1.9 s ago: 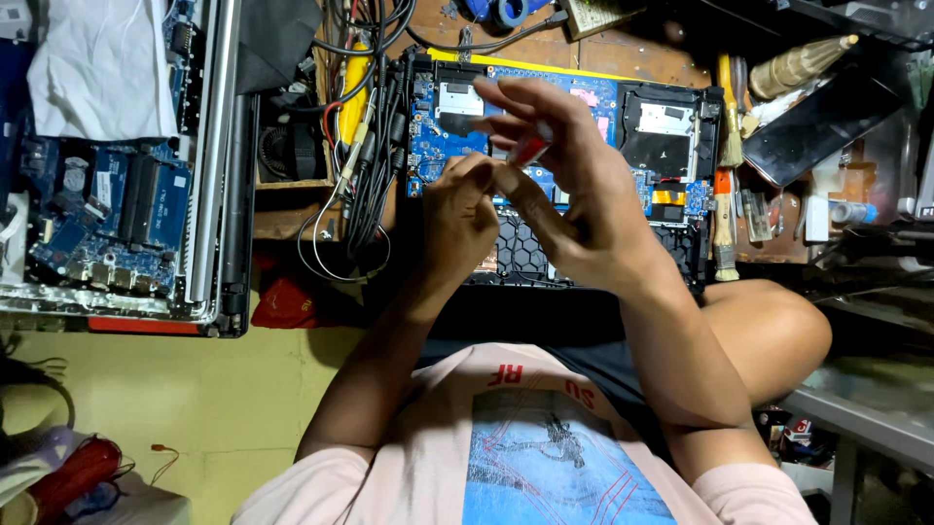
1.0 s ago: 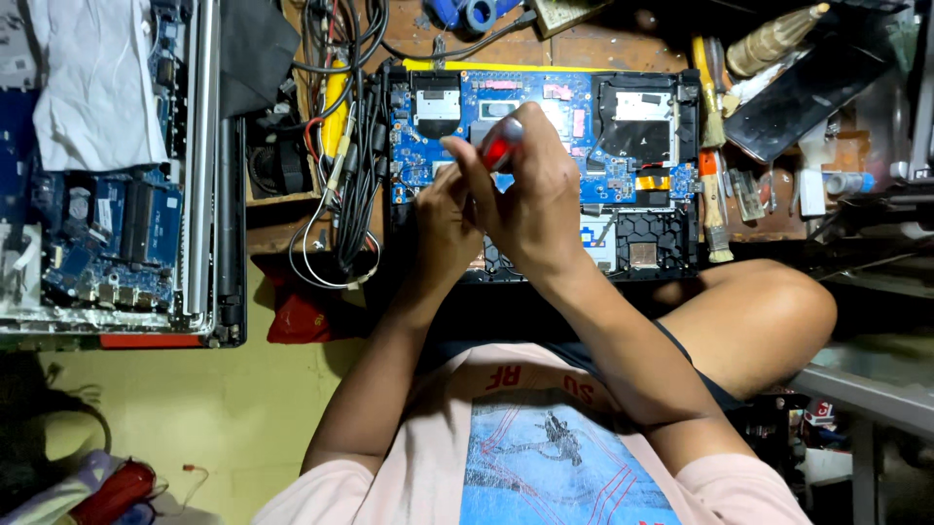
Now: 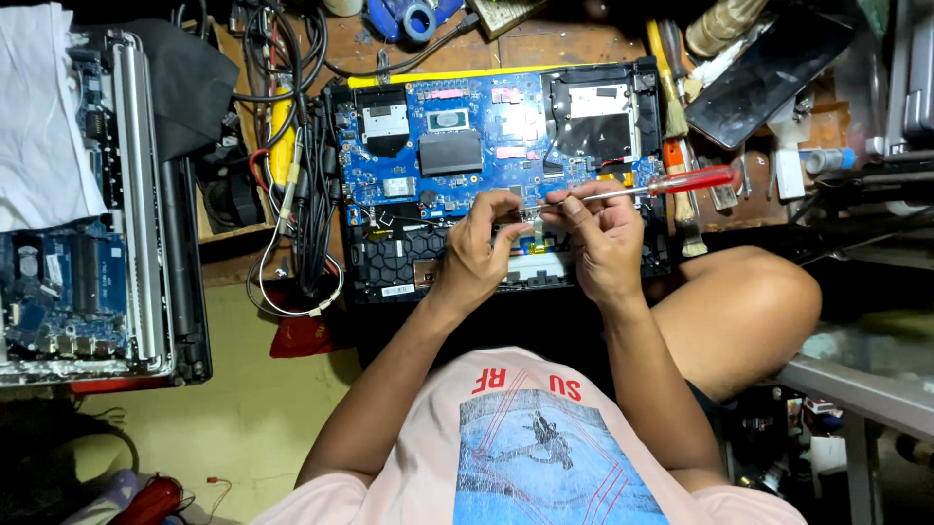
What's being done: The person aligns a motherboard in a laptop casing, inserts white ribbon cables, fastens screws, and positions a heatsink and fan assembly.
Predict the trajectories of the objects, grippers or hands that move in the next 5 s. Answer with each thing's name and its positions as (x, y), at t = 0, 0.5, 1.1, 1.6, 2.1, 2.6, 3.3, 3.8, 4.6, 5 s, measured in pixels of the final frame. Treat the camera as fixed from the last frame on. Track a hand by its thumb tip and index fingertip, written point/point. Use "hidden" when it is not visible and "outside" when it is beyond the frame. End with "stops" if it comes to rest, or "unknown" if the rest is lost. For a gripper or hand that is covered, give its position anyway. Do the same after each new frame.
red-handled screwdriver: (642, 190) (642, 189) (651, 194) (672, 215) (676, 220) (667, 68) (608, 21) outside (538, 110) (515, 243)
left hand: (525, 224)/(515, 198) (511, 219)/(524, 207) (506, 212)/(512, 216) (515, 219)/(516, 217) (513, 225)/(511, 224) (498, 229)/(493, 209) (488, 232)/(488, 216) (489, 231)/(489, 217) (465, 227)/(469, 208) (445, 220)/(440, 201)
right hand: (573, 197)/(578, 193) (576, 199)/(580, 195) (590, 197)/(596, 196) (588, 212)/(597, 212) (582, 216)/(592, 219) (574, 87)/(580, 88) (531, 67)/(541, 42) (536, 56)/(542, 32) (554, 137)/(554, 157) (565, 248)/(554, 245)

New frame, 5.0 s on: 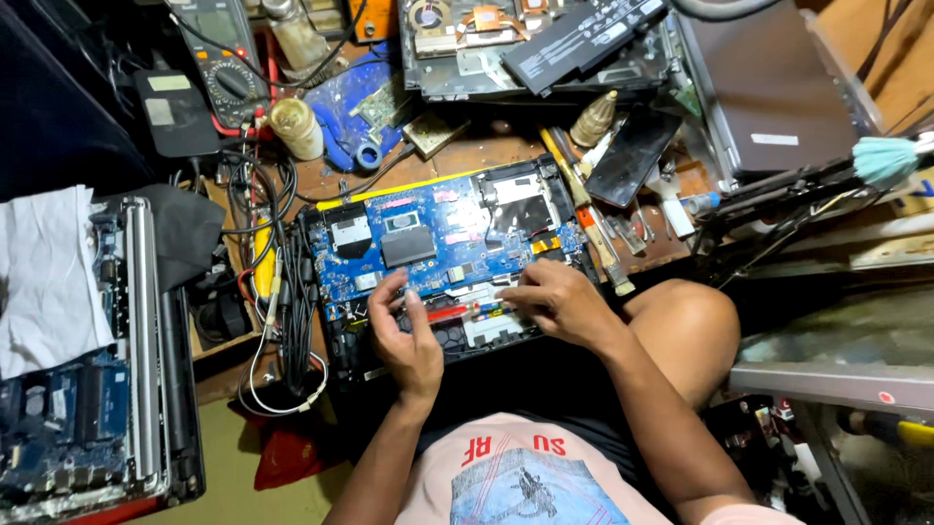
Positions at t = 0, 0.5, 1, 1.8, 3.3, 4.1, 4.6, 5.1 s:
copper heatsink and dual fan assembly: (489, 17) (489, 17) (489, 17) (514, 6) outside (481, 129) (482, 235) (445, 217)
black laptop battery: (587, 38) (587, 38) (587, 38) (591, 22) (613, 52) stops
left hand: (408, 293)/(402, 278) (409, 299)/(410, 286) (464, 144)/(459, 125) (457, 59)/outside outside (358, 247)/(309, 177) (326, 291)/(359, 283) (340, 274)/(340, 271)
right hand: (514, 302)/(505, 301) (513, 297)/(508, 285) (511, 146)/(511, 140) (544, 72)/(543, 66) (617, 38)/(624, 41) (556, 112)/(599, 70) (558, 187)/(582, 169) (545, 187)/(554, 180)

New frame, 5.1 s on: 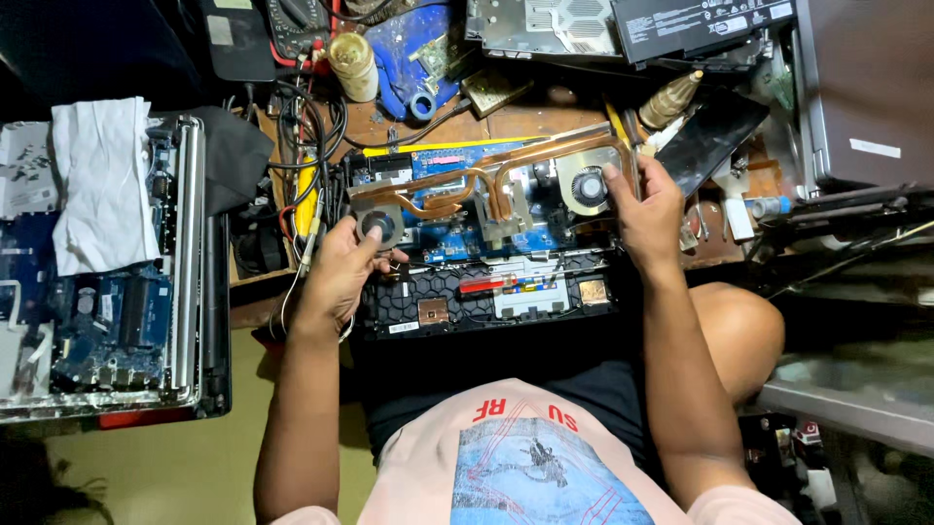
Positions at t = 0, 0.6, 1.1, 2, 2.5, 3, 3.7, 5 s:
left hand: (378, 225)/(378, 222) (390, 218)/(346, 185) (398, 200)/(362, 175) (397, 200)/(369, 181) (398, 200)/(371, 180) (396, 198)/(371, 179) stops
right hand: (605, 165)/(615, 159) (584, 185)/(619, 152) (582, 187)/(620, 156) (583, 188)/(615, 158) (579, 191)/(608, 167) (577, 193)/(593, 177) (593, 188)/(619, 166) (620, 186)/(623, 170)

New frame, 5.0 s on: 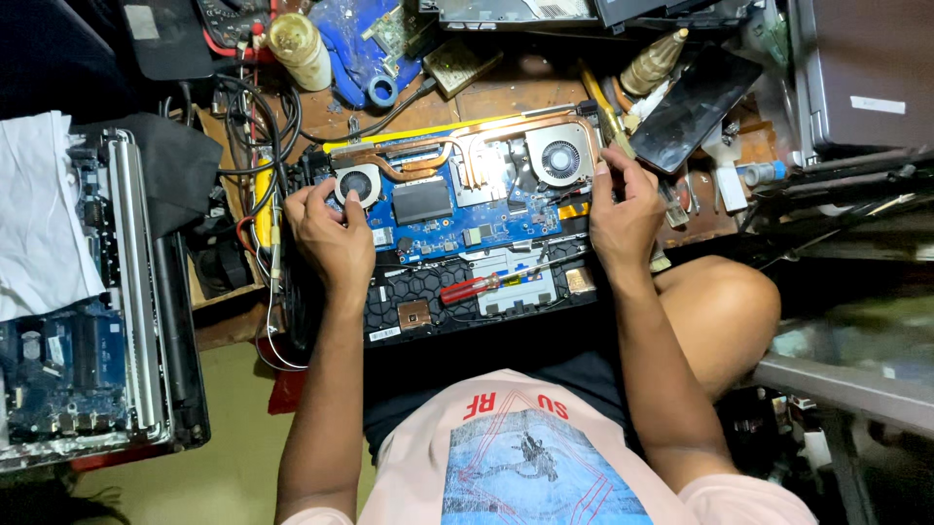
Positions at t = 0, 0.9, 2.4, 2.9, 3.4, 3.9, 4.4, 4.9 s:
left hand: (353, 197)/(332, 182) (362, 189)/(334, 182) (454, 182)/(441, 148) (529, 182)/(521, 153) (525, 145)/(525, 120) (533, 125)/(536, 109) (545, 139)/(544, 103) (552, 170)/(548, 136)
right hand: (601, 168)/(603, 151) (622, 167)/(615, 153) (578, 168)/(577, 145) (581, 170)/(580, 150) (606, 168)/(601, 151) (649, 162)/(637, 147) (663, 164)/(647, 153) (662, 163)/(644, 151)

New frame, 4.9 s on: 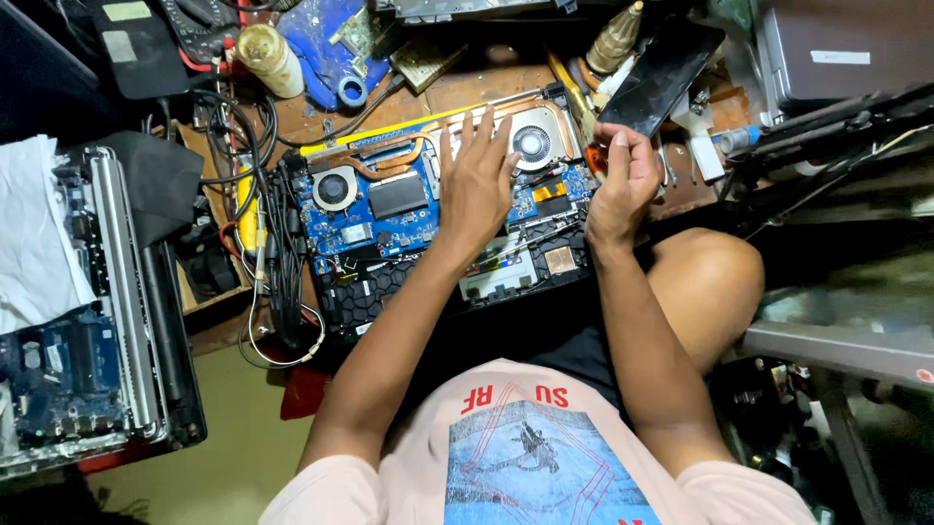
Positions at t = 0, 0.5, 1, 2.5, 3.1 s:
red-handled screwdriver: (487, 265) (472, 271) (530, 209) (521, 148) (511, 152)
left hand: (516, 154)/(510, 121) (457, 287)/(448, 270) (476, 287)/(442, 240) (445, 233)/(421, 202) (443, 234)/(423, 205)
right hand: (621, 137)/(605, 127) (526, 253)/(528, 239) (546, 221)/(543, 222) (478, 163)/(472, 161) (467, 163)/(468, 165)

